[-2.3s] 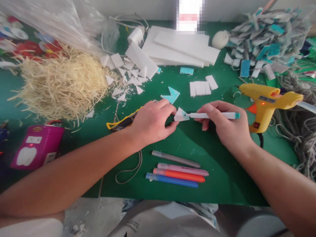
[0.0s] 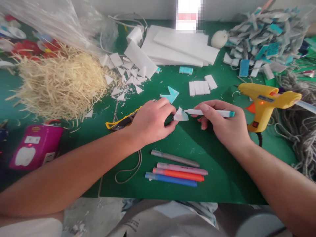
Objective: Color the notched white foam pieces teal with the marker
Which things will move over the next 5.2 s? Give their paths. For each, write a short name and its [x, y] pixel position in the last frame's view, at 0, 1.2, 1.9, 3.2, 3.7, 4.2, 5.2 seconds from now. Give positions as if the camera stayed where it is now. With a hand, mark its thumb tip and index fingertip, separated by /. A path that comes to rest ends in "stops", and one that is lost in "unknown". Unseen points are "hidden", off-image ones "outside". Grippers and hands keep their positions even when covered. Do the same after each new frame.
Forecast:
right hand: [197, 105]/[196, 112] [194, 105]/[195, 110] [194, 106]/[194, 113] [194, 109]/[193, 112] stops

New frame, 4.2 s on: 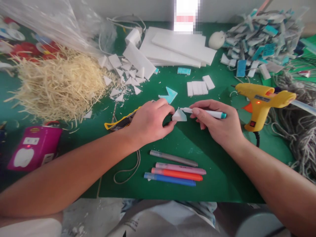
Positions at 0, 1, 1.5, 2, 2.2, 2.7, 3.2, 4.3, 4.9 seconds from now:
right hand: [190, 110]/[191, 111] [191, 109]/[190, 115] [191, 110]/[191, 116] [193, 110]/[193, 117] [192, 110]/[193, 118] [193, 109]/[193, 117] [191, 110]/[193, 119] [192, 107]/[193, 112] [191, 107]/[193, 112]

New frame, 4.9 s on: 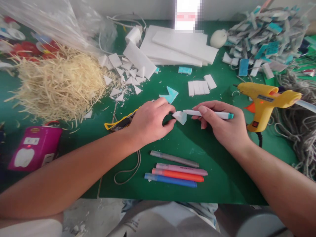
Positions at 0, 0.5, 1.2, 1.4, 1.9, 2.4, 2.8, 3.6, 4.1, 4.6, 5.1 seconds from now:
right hand: [193, 107]/[195, 112] [194, 106]/[194, 113] [194, 108]/[192, 114] [193, 109]/[192, 115] [192, 110]/[190, 115] stops

